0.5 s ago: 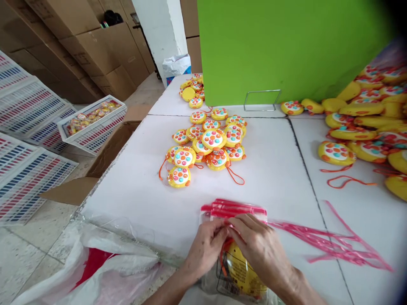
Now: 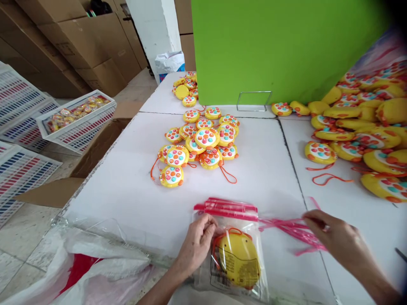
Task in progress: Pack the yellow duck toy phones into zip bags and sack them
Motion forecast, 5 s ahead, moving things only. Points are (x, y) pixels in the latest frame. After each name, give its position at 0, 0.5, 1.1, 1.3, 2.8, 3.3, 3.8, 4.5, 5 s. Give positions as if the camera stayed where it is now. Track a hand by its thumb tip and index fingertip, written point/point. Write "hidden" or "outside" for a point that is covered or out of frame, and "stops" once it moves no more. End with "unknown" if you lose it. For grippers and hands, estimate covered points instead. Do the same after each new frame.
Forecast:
yellow duck toy phone: (238, 258) (241, 258) (238, 272) (235, 265) (163, 190) hidden hidden hidden hidden
yellow duck toy phone: (171, 176) (171, 176) (171, 176) (171, 176) (171, 176) (171, 176) (184, 187) (254, 186) (260, 232)
clear printed zip bag: (233, 258) (235, 258) (234, 267) (232, 263) (159, 193) hidden hidden hidden hidden
left hand: (217, 225)/(219, 229) (218, 225)/(218, 229) (220, 227)/(220, 233) (218, 227)/(217, 233) (130, 197)/(127, 202) (181, 187)/(173, 169) (185, 195)/(184, 181) (228, 241)/(231, 229) (226, 239)/(231, 227)

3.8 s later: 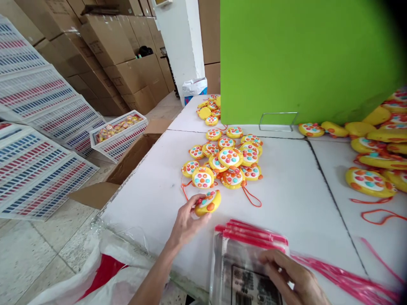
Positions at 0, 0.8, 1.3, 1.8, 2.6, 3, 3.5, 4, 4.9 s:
yellow duck toy phone: (208, 203) (285, 213) (293, 269) (274, 247) (269, 265) (264, 304) (266, 302) (266, 296) (270, 295)
clear printed zip bag: (249, 271) (249, 271) (249, 271) (249, 271) (260, 291) (258, 295) (261, 292) (268, 289) (268, 287)
pink plastic seal strip: hidden hidden hidden hidden hidden hidden (251, 243) (269, 252) (339, 268)
left hand: (208, 212)/(208, 197) (253, 273)/(256, 258) (250, 270)/(257, 257) (258, 271)/(263, 271) (240, 253)/(241, 262) (243, 252)/(239, 259) (249, 252)/(255, 264) (249, 253)/(251, 260) (243, 250)/(240, 252)
right hand: (265, 266)/(259, 260) (300, 217)/(291, 203) (306, 276)/(294, 255) (290, 264)/(283, 239) (290, 282)/(279, 245) (267, 272)/(264, 281) (248, 250)/(244, 254) (273, 249)/(268, 255) unknown

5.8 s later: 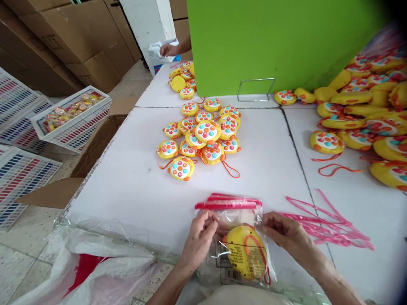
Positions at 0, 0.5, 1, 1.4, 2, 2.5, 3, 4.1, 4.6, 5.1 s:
yellow duck toy phone: (245, 251) (246, 251) (243, 258) (244, 257) (244, 257) (216, 254) (2, 150) hidden hidden hidden
yellow duck toy phone: (181, 168) (181, 168) (181, 168) (181, 168) (181, 168) (181, 168) (181, 168) (247, 216) (252, 218) (252, 212)
clear printed zip bag: (237, 250) (236, 251) (235, 254) (236, 254) (235, 257) (214, 253) (2, 150) hidden hidden hidden
left hand: (221, 220)/(219, 224) (222, 220)/(220, 224) (222, 220)/(221, 224) (222, 220)/(220, 224) (214, 225)/(217, 234) (190, 237)/(187, 238) (144, 207)/(149, 195) (242, 226)/(248, 207) (251, 225)/(260, 212) (239, 237)/(241, 224)
right hand: (262, 225)/(264, 227) (245, 231)/(242, 229) (262, 223)/(265, 219) (253, 228)/(254, 230) (262, 230)/(265, 241) (263, 230)/(262, 238) (185, 182)/(177, 165) (254, 228)/(247, 205) (265, 223)/(258, 213) (271, 211)/(260, 203)

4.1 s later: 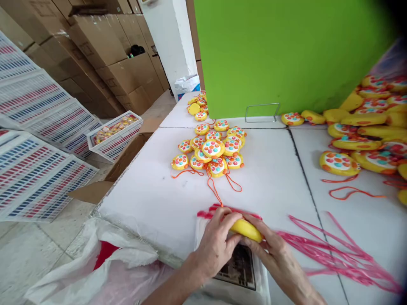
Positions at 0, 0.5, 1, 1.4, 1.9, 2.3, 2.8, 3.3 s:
yellow duck toy phone: (245, 229) (250, 232) (252, 227) (254, 228) (258, 234) (262, 250) (243, 234) (236, 270)
left hand: (236, 235)/(241, 216) (245, 236)/(253, 222) (236, 250)/(239, 237) (234, 246)/(238, 234) (231, 244)/(235, 241) (234, 243)/(237, 247) (212, 228)/(214, 227) (218, 218)/(219, 228)
right hand: (246, 237)/(242, 215) (257, 234)/(252, 224) (265, 224)/(258, 217) (264, 229)/(259, 224) (266, 234)/(262, 230) (269, 249)/(258, 232) (251, 242)/(246, 218) (233, 243)/(235, 255)

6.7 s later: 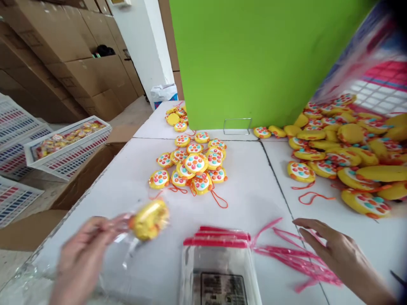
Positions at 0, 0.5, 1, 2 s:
yellow duck toy phone: (196, 163) (196, 163) (213, 190) (253, 194)
left hand: (117, 222)/(107, 228) (175, 210)/(178, 205) (205, 256)/(208, 244) (220, 264)/(215, 245)
right hand: (300, 230)/(292, 225) (230, 186)/(223, 172) (212, 193)/(210, 182) (262, 189)/(254, 189)

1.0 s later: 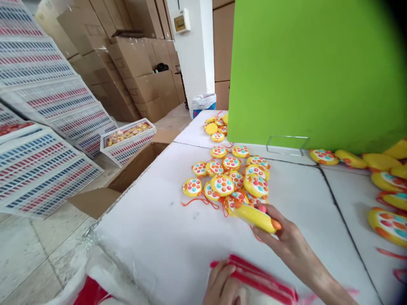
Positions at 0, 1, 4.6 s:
yellow duck toy phone: (256, 218) (314, 241) (327, 245)
left hand: (236, 293)/(241, 281) outside/(250, 286) outside
right hand: (254, 221)/(252, 207) (331, 239)/(312, 232) (334, 248)/(326, 237)

